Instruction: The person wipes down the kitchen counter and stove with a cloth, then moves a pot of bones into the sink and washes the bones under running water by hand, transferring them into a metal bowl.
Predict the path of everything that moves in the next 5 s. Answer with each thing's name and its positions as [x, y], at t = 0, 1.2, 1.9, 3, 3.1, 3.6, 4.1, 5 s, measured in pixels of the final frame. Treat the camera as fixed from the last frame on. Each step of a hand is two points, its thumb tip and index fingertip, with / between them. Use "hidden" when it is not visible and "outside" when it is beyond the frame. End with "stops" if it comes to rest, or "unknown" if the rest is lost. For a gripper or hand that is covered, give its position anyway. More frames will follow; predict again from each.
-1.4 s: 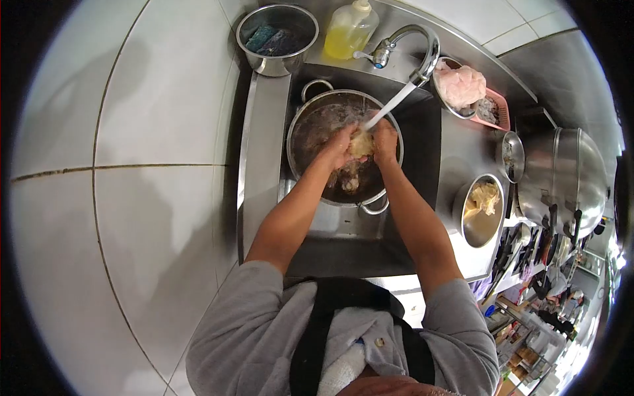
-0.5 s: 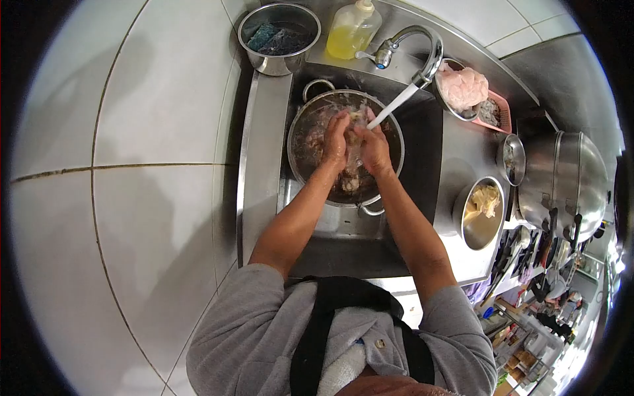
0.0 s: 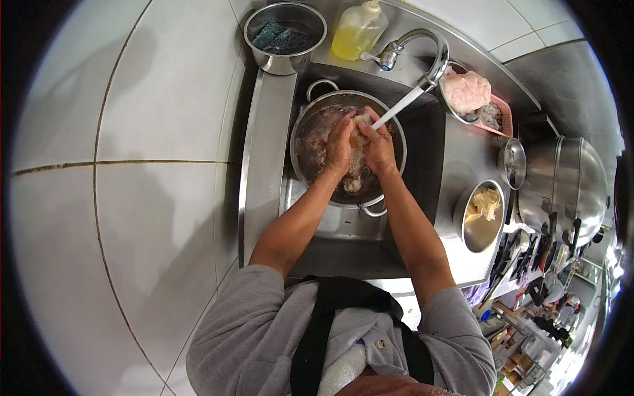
pale knobby bone chunk: [359, 134] hidden [366, 140] [477, 231] stops
long leg bone: hidden hidden hidden [321, 145] [321, 145] [352, 117] [342, 130] hidden
left hand: [347, 120]/[354, 113] [393, 133]/[389, 122] [368, 127]/[374, 134] [363, 184]/[354, 175] [363, 180]/[354, 172] [333, 104]/[346, 111] [363, 177]/[368, 170] [360, 163]/[355, 163]
right hand: [360, 127]/[365, 110] [370, 122]/[369, 117] [366, 140]/[375, 130] [449, 233]/[453, 227] [434, 233]/[435, 226] [397, 235]/[397, 229] [410, 264]/[410, 262] [406, 254]/[407, 252]

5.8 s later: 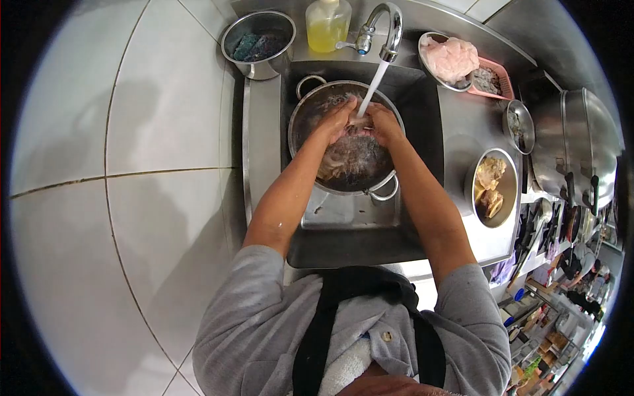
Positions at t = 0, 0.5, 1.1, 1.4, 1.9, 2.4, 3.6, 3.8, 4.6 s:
pinkish meaty bone piece: [360, 122] [356, 111] [356, 112] [357, 112] [357, 112] [354, 105] [481, 166] [499, 178] [499, 178]
left hand: [355, 100]/[363, 106] [352, 99]/[359, 97] [353, 100]/[365, 109] [356, 105]/[359, 113] [353, 102]/[356, 103] [351, 102]/[359, 109] [322, 99]/[317, 98] [330, 104]/[325, 104] [343, 126]/[340, 127]
right hand: [365, 105]/[361, 106] [363, 102]/[361, 100] [364, 97]/[360, 98] [368, 97]/[364, 108] [362, 103]/[359, 97] [354, 101]/[357, 99] [476, 189]/[483, 182] [421, 195]/[424, 189] [422, 238]/[423, 234]

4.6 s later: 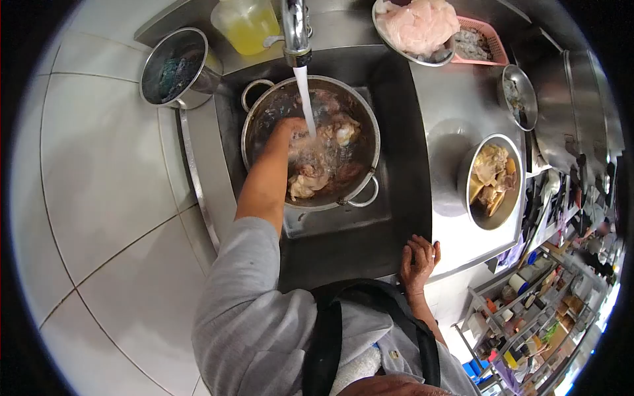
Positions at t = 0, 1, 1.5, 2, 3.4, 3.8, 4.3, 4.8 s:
large meaty joint bone: hidden [320, 121] [318, 120] [322, 116] [309, 112] [331, 125] [347, 166] [492, 203]
left hand: [310, 124]/[308, 124] [308, 128]/[306, 118] [302, 112]/[308, 115] [309, 119]/[309, 113] [294, 116]/[288, 110] [313, 133]/[314, 117] [325, 170]/[330, 146] [285, 118]/[279, 110]
right hand: [409, 248]/[410, 244] [311, 117]/[318, 113] [318, 115]/[315, 110] [318, 108]/[315, 109] [304, 119]/[308, 106] [329, 103]/[318, 113] [356, 161]/[356, 144] [468, 219]/[499, 200]

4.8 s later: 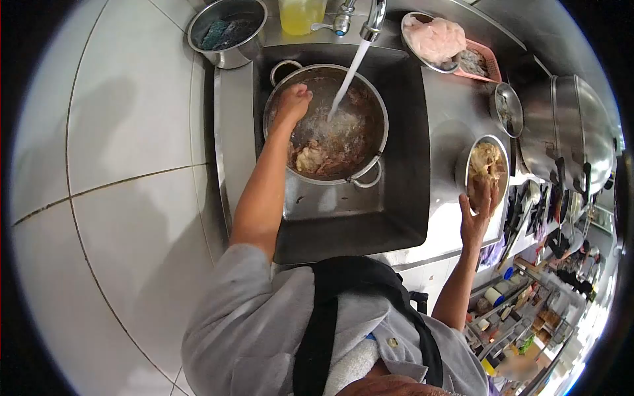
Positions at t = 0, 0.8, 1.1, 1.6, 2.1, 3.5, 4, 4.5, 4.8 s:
yellowish knuckle bone: [311, 158] [311, 158] [311, 158] [311, 158] [314, 167] [333, 122] [352, 135] [346, 103] [348, 104]
left hand: [310, 96]/[304, 89] [311, 103]/[309, 106] [321, 87]/[325, 92] [322, 103]/[314, 100] [305, 145]/[298, 152] [331, 113]/[333, 106] [306, 125]/[305, 118] [334, 69]/[331, 69] [343, 81]/[333, 79]
right hand: [465, 196]/[490, 180] [352, 120]/[369, 117] [350, 119]/[358, 124] [369, 122]/[358, 121] [336, 139]/[330, 148] [340, 109]/[335, 114] [348, 129]/[353, 124] [350, 83]/[335, 95] [349, 92]/[350, 98]

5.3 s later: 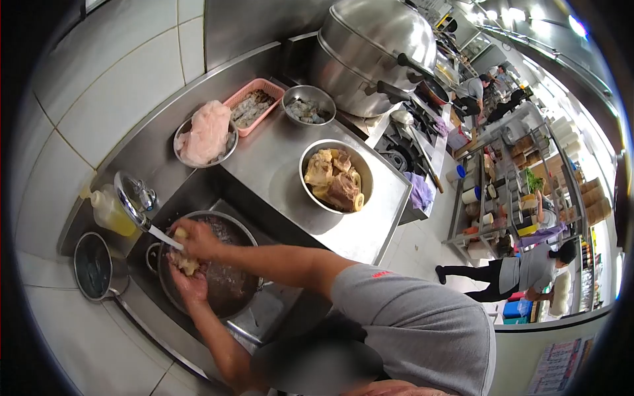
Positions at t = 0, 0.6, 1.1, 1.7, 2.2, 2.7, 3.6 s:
yellowish knuckle bone: [184, 255] [207, 267] [198, 263] [185, 258] [175, 273] [186, 268] [218, 277]
left hand: [170, 256]/[180, 245] [186, 253]/[190, 249] [179, 256]/[184, 245] [182, 256]/[188, 251] [179, 255]/[185, 243] [205, 259]/[191, 248] [231, 287]/[206, 268]
right hand: [176, 241]/[176, 225] [186, 250]/[188, 250] [170, 249]/[173, 232] [198, 225]/[193, 234] [179, 243]/[181, 236] [157, 222]/[147, 207] [199, 230]/[195, 207]

